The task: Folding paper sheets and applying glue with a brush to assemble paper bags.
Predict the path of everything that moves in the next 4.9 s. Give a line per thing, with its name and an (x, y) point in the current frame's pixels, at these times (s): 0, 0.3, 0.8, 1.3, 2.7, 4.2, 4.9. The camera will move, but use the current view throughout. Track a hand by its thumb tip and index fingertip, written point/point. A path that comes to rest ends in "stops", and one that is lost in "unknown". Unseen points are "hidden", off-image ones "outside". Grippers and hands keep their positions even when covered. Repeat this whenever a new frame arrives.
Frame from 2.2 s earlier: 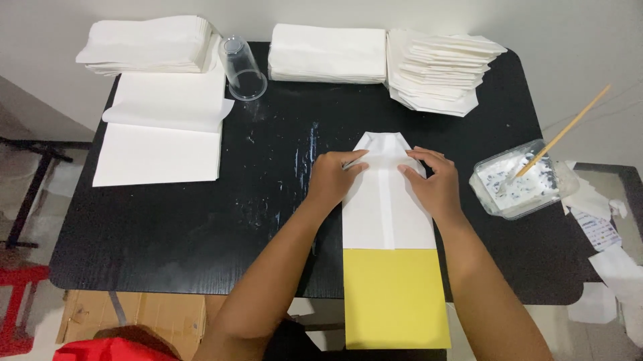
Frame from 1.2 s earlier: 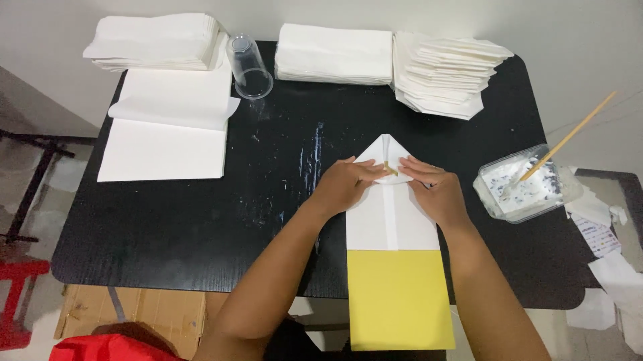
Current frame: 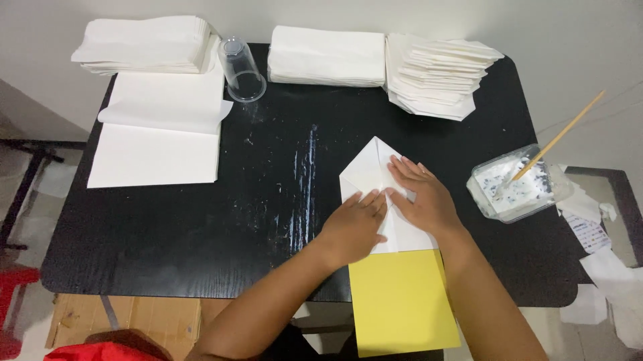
left hand: (385, 237)/(386, 208) (373, 216)/(366, 218) (400, 177)/(394, 138) (400, 194)/(404, 160) (401, 266)/(409, 209) (374, 200)/(375, 198) (376, 206)/(381, 197)
right hand: (390, 189)/(388, 166) (381, 199)/(391, 160) (377, 201)/(402, 156) (376, 210)/(407, 156) (409, 172)/(406, 155) (387, 206)/(384, 204) (390, 209)/(386, 210)

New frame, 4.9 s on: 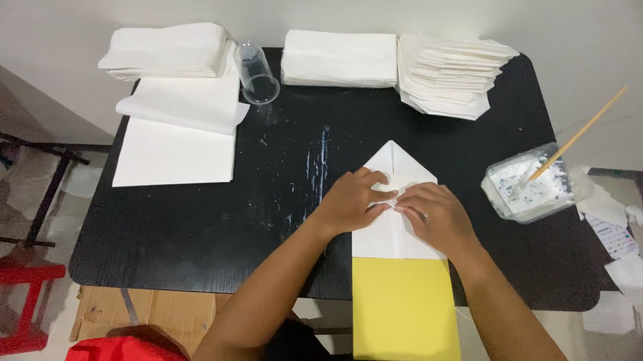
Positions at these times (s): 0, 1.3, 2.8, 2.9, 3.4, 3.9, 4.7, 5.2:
yellow cardboard template: (405, 309) (386, 312) (405, 312) (404, 311) (403, 311) (391, 321) (403, 325) (406, 321)
left hand: (387, 206)/(393, 197) (385, 196)/(387, 192) (389, 195)/(394, 182) (388, 193)/(394, 181) (390, 184)/(372, 162) (392, 185)/(379, 163) (406, 169)/(405, 149) (410, 169)/(414, 164)
right hand: (402, 209)/(397, 210) (402, 189)/(398, 186) (409, 180)/(409, 173) (406, 182)/(406, 174) (411, 177)/(424, 165) (400, 191)/(417, 176) (398, 195)/(412, 154) (400, 194)/(413, 153)

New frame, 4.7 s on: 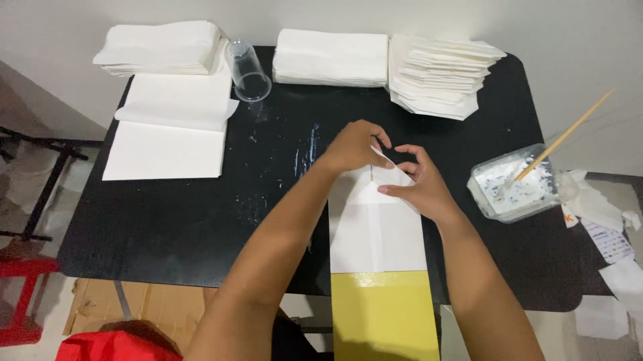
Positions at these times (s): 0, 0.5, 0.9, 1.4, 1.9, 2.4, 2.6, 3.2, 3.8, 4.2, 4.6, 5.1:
white paper bag: (375, 214) (377, 212) (380, 210) (381, 211) (377, 209) (378, 208) (378, 208) (378, 205) (376, 199) (378, 201) stops
yellow cardboard template: (383, 321) (387, 318) (385, 317) (391, 318) (389, 314) (388, 313) (388, 312) (392, 307) (390, 300) stops
left hand: (390, 166)/(390, 147) (395, 167)/(399, 162) (383, 161)/(377, 143) (370, 171)/(365, 161) (388, 163)/(385, 155) (376, 163)/(376, 148) (385, 165)/(384, 148) (378, 152)/(380, 146) (378, 151)/(379, 142) (382, 150)/(385, 150) (368, 159)/(372, 149) (367, 162)/(375, 153)
right hand: (382, 192)/(397, 152) (384, 191)/(398, 151) (388, 189)/(404, 150) (387, 192)/(400, 153) (384, 189)/(391, 156) (384, 189)/(392, 167) (382, 188)/(387, 176) (384, 182)/(382, 169) (379, 182)/(377, 172) stops

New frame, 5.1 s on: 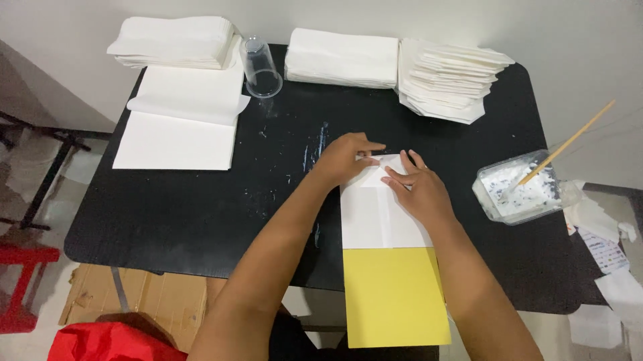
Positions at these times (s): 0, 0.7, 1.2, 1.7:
left hand: (375, 160)/(383, 152) (381, 183)/(384, 166) (378, 186)/(380, 175) (371, 189)/(379, 179)

